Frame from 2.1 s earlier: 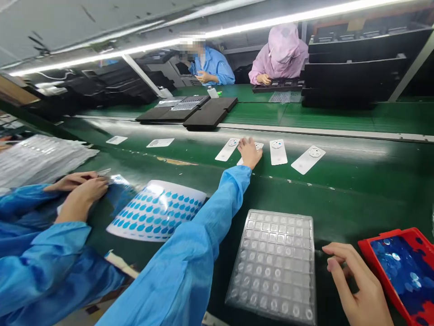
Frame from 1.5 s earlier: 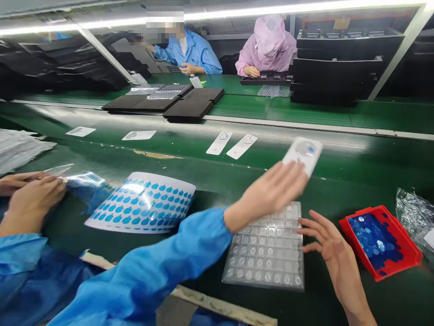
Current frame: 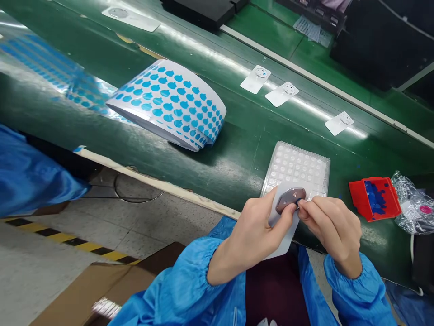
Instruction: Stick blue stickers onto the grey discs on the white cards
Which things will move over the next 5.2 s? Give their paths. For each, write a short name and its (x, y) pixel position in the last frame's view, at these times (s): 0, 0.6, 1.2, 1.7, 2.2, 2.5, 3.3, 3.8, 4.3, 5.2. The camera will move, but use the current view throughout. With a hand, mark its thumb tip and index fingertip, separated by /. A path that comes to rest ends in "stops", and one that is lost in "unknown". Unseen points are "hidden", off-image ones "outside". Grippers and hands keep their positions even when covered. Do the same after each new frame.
white card with grey disc: (283, 220) (288, 215) (289, 224) (290, 226) (290, 223) (288, 223) (283, 217) (289, 214) (288, 206) (275, 199)
left hand: (292, 204)/(301, 198) (295, 205)/(303, 199) (297, 208)/(306, 206) (299, 209)/(301, 214) (301, 210)/(306, 205) (303, 201)/(302, 206) (296, 215)/(302, 200) (293, 215)/(303, 198) unknown
right hand: (302, 210)/(295, 207) (303, 204)/(300, 202) (305, 209)/(302, 211) (308, 202)/(306, 210) (310, 202)/(307, 210) (312, 203)/(304, 201) (298, 214)/(295, 216) (296, 209)/(298, 215) (301, 206)/(296, 206) (348, 203)/(347, 206)

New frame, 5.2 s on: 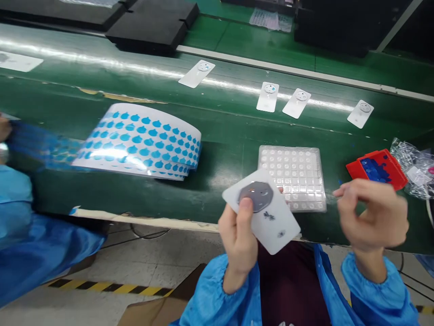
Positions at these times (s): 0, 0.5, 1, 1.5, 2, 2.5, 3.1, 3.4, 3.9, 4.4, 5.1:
white card with grey disc: (262, 211) (251, 202) (265, 206) (266, 207) (303, 214) (315, 216) (314, 214) (313, 210) (308, 220) (266, 164) (271, 99)
white card with grey disc: (268, 97) (268, 97) (268, 97) (268, 97) (268, 97) (268, 97) (268, 97) (268, 97) (268, 97) (268, 97) (307, 105)
left hand: (247, 194)/(259, 192) (244, 184)/(251, 185) (259, 185)/(262, 202) (260, 186)/(267, 196) (302, 192)/(308, 204) (316, 193)/(319, 206) (315, 201)/(319, 194) (315, 203)/(322, 197) (301, 190)/(306, 197) (284, 137)/(277, 142) (274, 83)/(268, 77)
right hand: (343, 191)/(342, 195) (366, 178)/(366, 160) (298, 192)/(296, 191) (309, 188)/(307, 192) (338, 189)/(341, 185) (338, 199)/(334, 195) (323, 201)/(326, 196) (322, 201)/(325, 198) (325, 195)/(329, 196) (360, 174)/(351, 174) (311, 120)/(307, 117)

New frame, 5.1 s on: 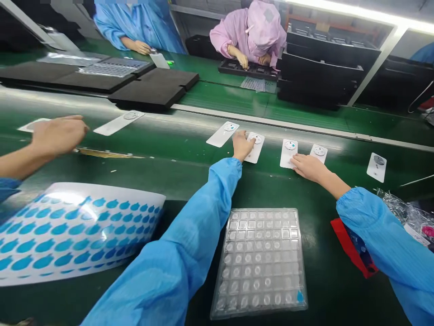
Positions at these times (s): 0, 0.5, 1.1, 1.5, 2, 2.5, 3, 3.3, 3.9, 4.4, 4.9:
white card with grey disc: (254, 148) (248, 163) stops
white card with grey disc: (289, 153) (246, 228) hidden hidden hidden hidden hidden hidden outside outside hidden
left hand: (256, 136)/(250, 130) (271, 181)/(277, 180) (265, 323)/(280, 292) outside outside outside outside outside outside outside/(254, 309) outside/(261, 312)
right hand: (294, 167)/(290, 163) (286, 246)/(271, 231) (288, 291)/(273, 307) (279, 308)/outside (281, 318)/outside (281, 322)/outside (271, 317)/(264, 286) (268, 315)/(258, 320) (261, 320)/(248, 325) (268, 308)/(259, 319) (268, 314)/outside

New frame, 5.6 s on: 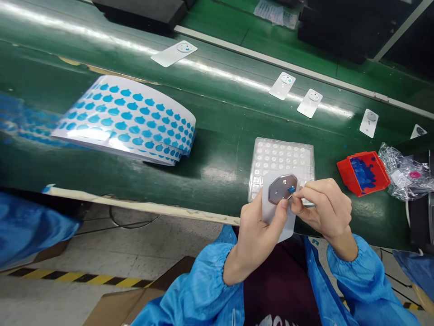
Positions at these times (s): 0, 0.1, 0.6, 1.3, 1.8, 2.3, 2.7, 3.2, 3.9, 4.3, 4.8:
white card with grey disc: (279, 206) (280, 203) (269, 197) (264, 188) (267, 190) (284, 195) (284, 197) (280, 199) (278, 193) (282, 194) (285, 192)
left hand: (285, 199)/(290, 193) (285, 198)/(289, 189) (275, 190)/(276, 182) (271, 181)/(270, 176) (272, 184)/(273, 180) (288, 192)/(291, 187) (286, 192)/(288, 195) (281, 193)/(283, 193) (281, 193)/(286, 182) (284, 195)/(286, 180) (285, 196)/(285, 181)
right hand: (293, 194)/(291, 200) (294, 193)/(294, 200) (347, 180)/(351, 184) (332, 194)/(328, 183) (309, 201)/(309, 205) (316, 195)/(318, 194) (304, 193)/(303, 190) (301, 190)/(303, 190) (290, 186)/(292, 187) stops

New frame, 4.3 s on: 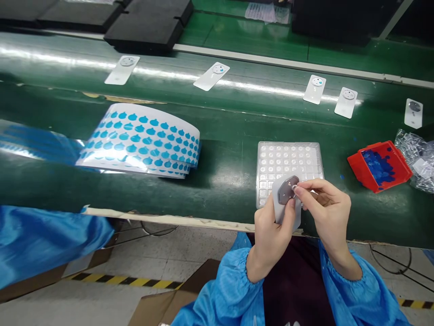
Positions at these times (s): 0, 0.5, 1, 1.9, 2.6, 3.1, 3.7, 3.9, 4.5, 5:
white card with grey disc: (286, 202) (289, 200) (296, 199) (267, 90) (263, 78) stops
white card with grey disc: (315, 89) (315, 89) (315, 89) (330, 90) (288, 183) (291, 206) (294, 218) (295, 219) (296, 207) (297, 196)
left hand: (291, 199)/(293, 183) (292, 200)/(291, 184) (297, 189)/(294, 187) (272, 69)/(264, 67) (300, 163)/(302, 160) (299, 190)/(304, 195) (303, 199)/(309, 194) (303, 199)/(312, 193) (303, 200)/(316, 176) (301, 197)/(308, 174)
right hand: (296, 189)/(297, 189) (295, 189)/(297, 190) (297, 185)/(292, 173) (326, 110)/(330, 103) (320, 162)/(316, 155) (316, 175)/(307, 182) (319, 191)/(309, 198) (318, 191)/(309, 197) (315, 190)/(312, 202) (325, 197)/(329, 208)

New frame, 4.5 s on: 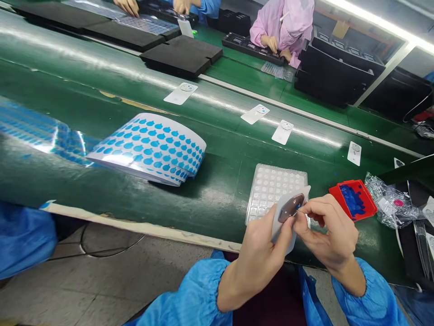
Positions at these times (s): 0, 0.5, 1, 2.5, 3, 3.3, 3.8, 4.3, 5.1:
white card with grey disc: (288, 217) (288, 212) (266, 213) (275, 218) (275, 216) (276, 217) (276, 216) (277, 221) (255, 126)
left hand: (291, 218)/(303, 199) (290, 215)/(297, 196) (276, 198)/(275, 195) (282, 209)/(283, 209) (281, 212)/(284, 197) (282, 214)/(286, 204) (283, 213)/(286, 213) (286, 209)/(284, 208) (262, 116)/(257, 113)
right hand: (302, 208)/(300, 217) (309, 214)/(311, 225) (359, 206)/(355, 204) (294, 206)/(292, 205) (286, 205)/(286, 206) (287, 206)/(286, 208) (289, 205)/(290, 205) (288, 203)/(296, 206) (308, 151)/(306, 141)

